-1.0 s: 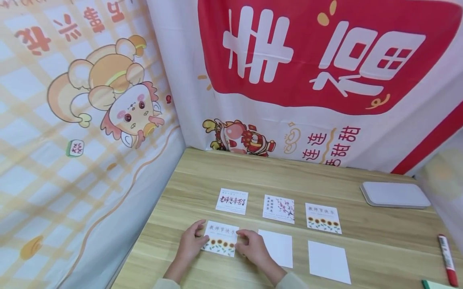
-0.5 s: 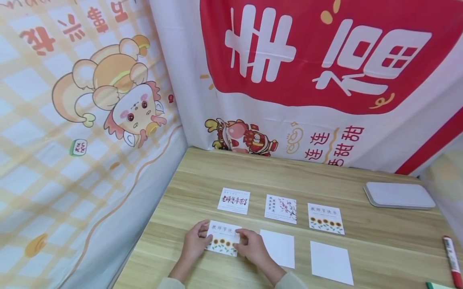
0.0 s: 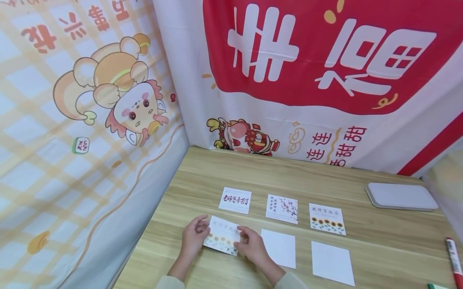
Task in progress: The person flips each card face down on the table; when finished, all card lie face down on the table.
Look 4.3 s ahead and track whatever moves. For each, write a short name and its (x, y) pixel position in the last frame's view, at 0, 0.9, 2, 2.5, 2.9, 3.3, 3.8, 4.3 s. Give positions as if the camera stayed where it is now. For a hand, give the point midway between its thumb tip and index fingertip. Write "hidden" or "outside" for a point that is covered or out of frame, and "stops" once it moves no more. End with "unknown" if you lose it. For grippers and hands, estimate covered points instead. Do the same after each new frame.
sunflower card: (222, 235) (231, 239) (235, 231) (238, 225) (237, 225) (234, 226) (229, 229) (227, 232)
left hand: (206, 222) (223, 218) (229, 224) (220, 221) (218, 221) (213, 221) (209, 220) (208, 225)
right hand: (232, 235) (229, 225) (239, 223) (248, 220) (249, 220) (249, 223) (245, 227) (241, 231)

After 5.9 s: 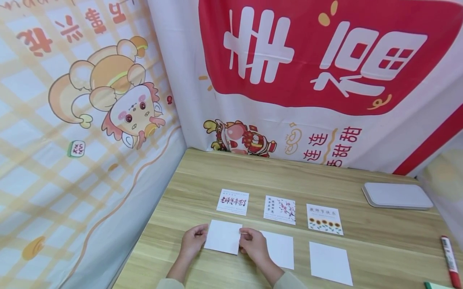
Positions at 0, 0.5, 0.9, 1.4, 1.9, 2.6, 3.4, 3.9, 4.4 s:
red calligraphy card: (233, 202) (233, 202) (233, 202) (233, 202) (233, 202) (234, 202) (234, 199) (238, 197) (242, 197)
left hand: (204, 230) (204, 230) (205, 222) (208, 204) (212, 199) (217, 198) (217, 194) (225, 189) (233, 189)
right hand: (236, 236) (237, 236) (242, 226) (245, 213) (243, 207) (241, 203) (241, 202) (242, 201) (243, 198)

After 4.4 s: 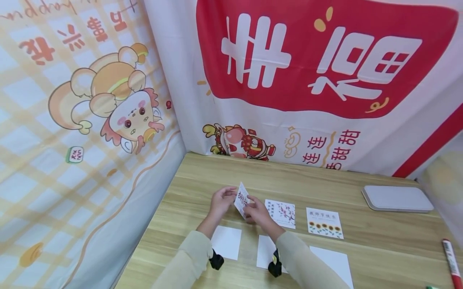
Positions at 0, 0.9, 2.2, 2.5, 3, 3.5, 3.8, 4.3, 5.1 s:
red calligraphy card: (242, 201) (245, 200) (242, 199) (241, 201) (239, 202) (238, 203) (237, 205) (235, 207) (234, 208)
left hand: (233, 192) (243, 196) (230, 203) (226, 203) (221, 202) (219, 202) (219, 204) (216, 206) (215, 204)
right hand: (243, 202) (245, 197) (249, 199) (250, 200) (251, 204) (251, 206) (249, 209) (245, 213) (252, 208)

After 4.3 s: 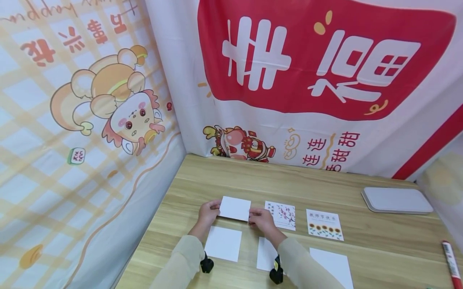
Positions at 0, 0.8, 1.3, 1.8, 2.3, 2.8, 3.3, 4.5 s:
left hand: (216, 207) (215, 205) (234, 205) (257, 211) (263, 211) (260, 209) (262, 201) (273, 202)
right hand: (246, 214) (252, 210) (283, 213) (287, 220) (285, 216) (283, 215) (280, 212) (276, 202)

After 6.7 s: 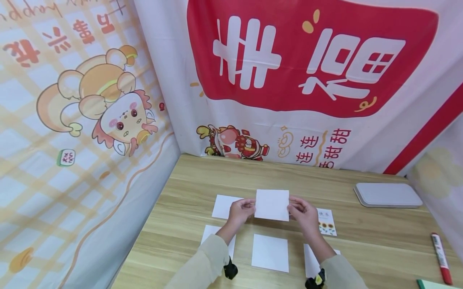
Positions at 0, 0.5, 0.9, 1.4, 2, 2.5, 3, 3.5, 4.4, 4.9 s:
plum blossom card: (272, 205) (274, 205) (274, 206) (271, 210) (272, 213) stops
left hand: (252, 205) (252, 204) (253, 204) (252, 208) (253, 212) (253, 214) (252, 213) (257, 213) (285, 220) (292, 219)
right hand: (285, 202) (287, 204) (287, 205) (284, 210) (284, 214) (284, 215) (283, 214) (295, 211) (334, 221) (333, 221)

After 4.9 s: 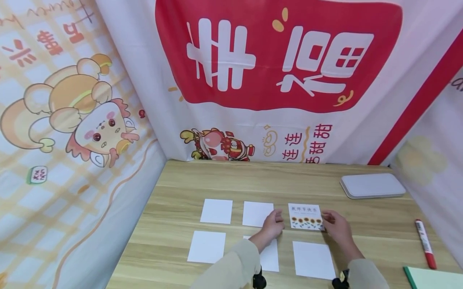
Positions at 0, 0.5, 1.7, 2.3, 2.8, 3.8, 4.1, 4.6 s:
sunflower card: (306, 217) (303, 217) (302, 216) (298, 213) (296, 211) stops
left hand: (280, 217) (285, 217) (284, 216) (286, 210) (291, 210) (295, 213) (294, 214) (285, 214)
right hand: (320, 217) (315, 217) (313, 218) (305, 215) (296, 208) (294, 203) (297, 205) (299, 206)

